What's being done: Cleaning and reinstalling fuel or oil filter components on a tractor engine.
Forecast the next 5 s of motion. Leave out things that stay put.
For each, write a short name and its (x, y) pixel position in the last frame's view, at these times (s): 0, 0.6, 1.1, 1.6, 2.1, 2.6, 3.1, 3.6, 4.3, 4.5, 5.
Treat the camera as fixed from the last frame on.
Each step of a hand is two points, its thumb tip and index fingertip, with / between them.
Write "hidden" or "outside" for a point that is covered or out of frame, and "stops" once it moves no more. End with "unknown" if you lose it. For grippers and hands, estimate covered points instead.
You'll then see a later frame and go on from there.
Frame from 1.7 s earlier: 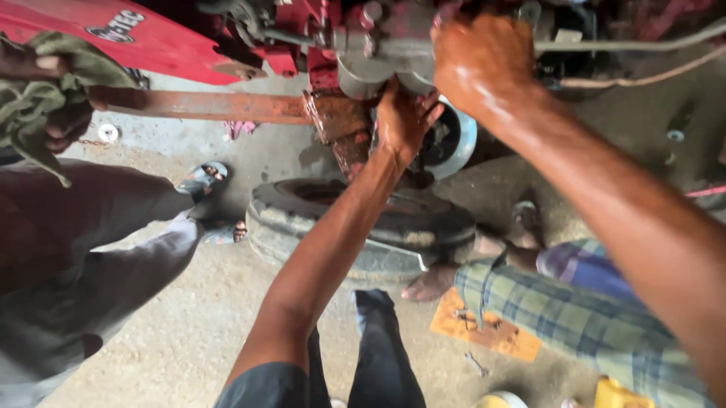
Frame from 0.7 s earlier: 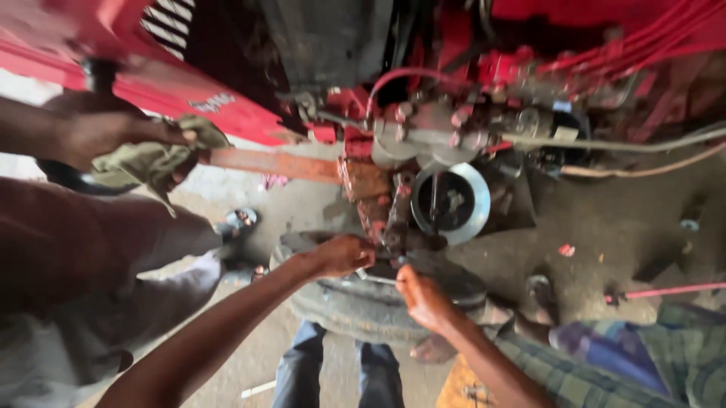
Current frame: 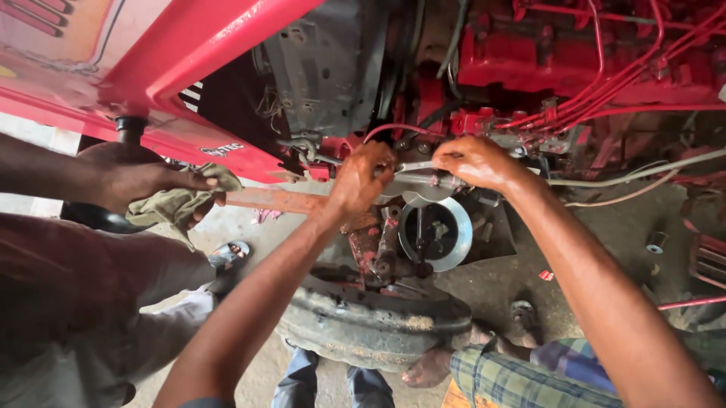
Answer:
silver ring spanner: (456, 163) (436, 206) (379, 244) (402, 242) (448, 185) (449, 160) (448, 198) (430, 222) (456, 183) (403, 233) (453, 168)
right hand: (438, 163)/(436, 161) (412, 190)/(407, 197) (386, 205)/(382, 202) (403, 204)/(401, 188) (412, 186)/(409, 183) (419, 163)/(416, 168) (410, 190)/(407, 194) (412, 191)/(413, 186) (425, 180)/(420, 180) (401, 196)/(400, 201) (414, 175)/(412, 178)

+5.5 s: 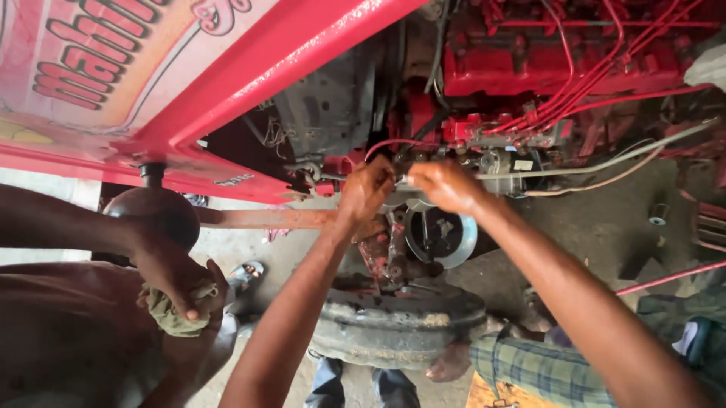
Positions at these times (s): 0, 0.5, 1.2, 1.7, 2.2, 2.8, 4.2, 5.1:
silver ring spanner: (456, 187) (438, 221) (468, 183) (460, 225) (526, 182) (483, 234) (445, 242) (521, 170)
left hand: (389, 182)/(389, 173) (391, 178)/(392, 174) (402, 175)/(399, 168) (403, 184)/(405, 176) (461, 188)/(458, 176) (467, 173)/(463, 168) (456, 178)/(456, 172) (458, 182)/(456, 174)
right hand: (409, 183)/(409, 183) (410, 197)/(416, 202) (427, 186)/(427, 178) (425, 199)/(431, 196) (485, 181)/(486, 180) (500, 202)/(483, 203) (459, 211)/(449, 207) (493, 176)/(490, 182)

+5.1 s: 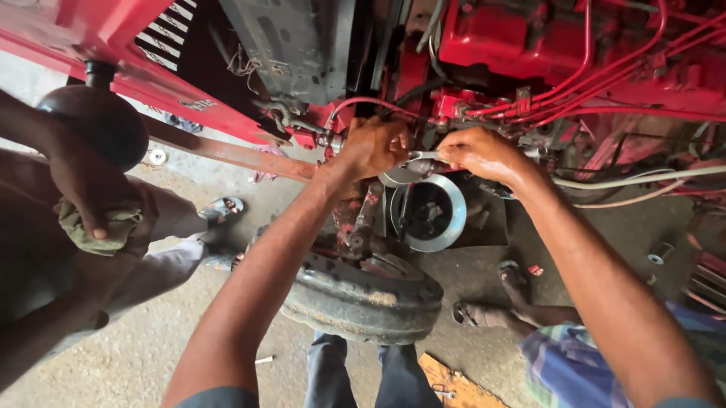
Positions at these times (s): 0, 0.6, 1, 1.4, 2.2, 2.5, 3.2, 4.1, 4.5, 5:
silver ring spanner: (472, 155) (475, 151) (415, 210) (417, 216) (443, 202) (462, 163) (403, 215) (472, 156) (391, 214) (394, 214)
right hand: (442, 155)/(439, 161) (440, 147)/(437, 153) (411, 174)/(405, 176) (414, 170)/(409, 170) (418, 170)/(413, 172) (429, 154)/(425, 158) (411, 178)/(405, 172) (439, 153)/(434, 161) (401, 185)/(395, 186) (399, 182)/(394, 180)

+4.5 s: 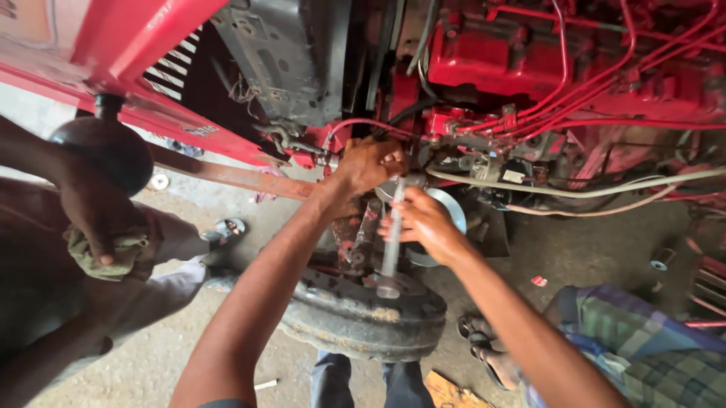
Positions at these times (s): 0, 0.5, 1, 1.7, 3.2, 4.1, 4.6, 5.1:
silver ring spanner: (394, 235) (396, 235) (461, 184) (465, 189) (397, 232) (432, 219) (473, 180) (456, 216)
left hand: (402, 170)/(399, 165) (397, 169)/(395, 159) (396, 169)/(397, 162) (407, 169)/(405, 160) (417, 167)/(411, 159) (406, 154)/(408, 159) (406, 168)/(403, 160) (404, 155)/(405, 158)
right hand: (402, 206)/(396, 207) (401, 203)/(396, 201) (423, 182)/(421, 182) (423, 177)/(428, 179) (409, 190)/(404, 196) (427, 193)/(420, 197) (437, 172)/(434, 183) (431, 188)/(427, 194)

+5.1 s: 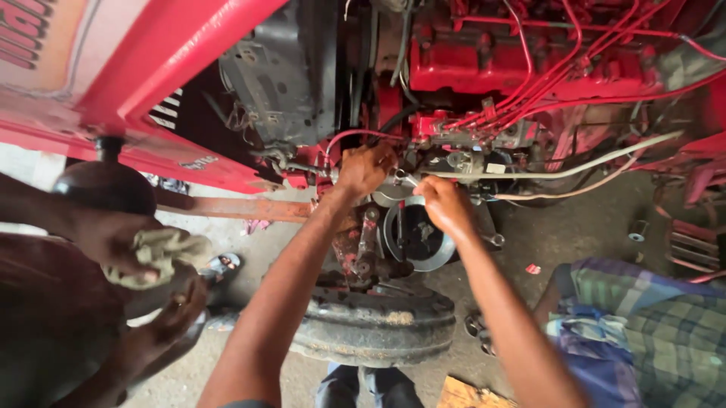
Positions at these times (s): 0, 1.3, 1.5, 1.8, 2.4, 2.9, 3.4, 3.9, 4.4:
silver ring spanner: (449, 209) (436, 213) (449, 190) (453, 158) (459, 173) (461, 183) (466, 157) stops
left hand: (392, 160)/(393, 162) (397, 160)/(390, 158) (400, 165)/(393, 161) (399, 168)/(393, 161) (387, 158)/(389, 158) (400, 157)/(394, 157) (405, 162)/(398, 154) (408, 160)/(398, 154) (398, 153)/(395, 148)
right hand: (422, 186)/(418, 193) (417, 190)/(413, 196) (424, 181)/(421, 187) (427, 166)/(426, 164) (422, 174)/(435, 152) (423, 175)/(433, 174) (429, 161)/(439, 158) (473, 164)/(471, 146) (469, 175)/(473, 151)

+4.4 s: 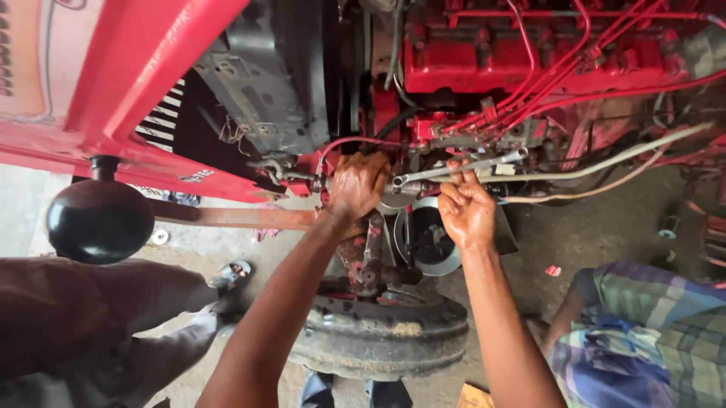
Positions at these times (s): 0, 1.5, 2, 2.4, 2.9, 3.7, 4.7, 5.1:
silver ring spanner: (459, 169) (482, 161) (430, 185) (425, 188) (419, 207) (426, 166) (430, 183) (424, 147)
left hand: (385, 171)/(383, 165) (349, 164)/(360, 155) (362, 179)/(361, 172) (352, 171)/(354, 167) (359, 172)/(359, 168) (359, 172)/(357, 165) (361, 164)/(360, 161) (361, 170)/(357, 163)
right hand: (463, 190)/(465, 163) (497, 155)/(482, 159) (445, 182)/(437, 179) (424, 210)/(433, 188) (442, 207)/(425, 201) (445, 156)/(436, 157) (453, 182)/(434, 180) (442, 134)/(429, 138)

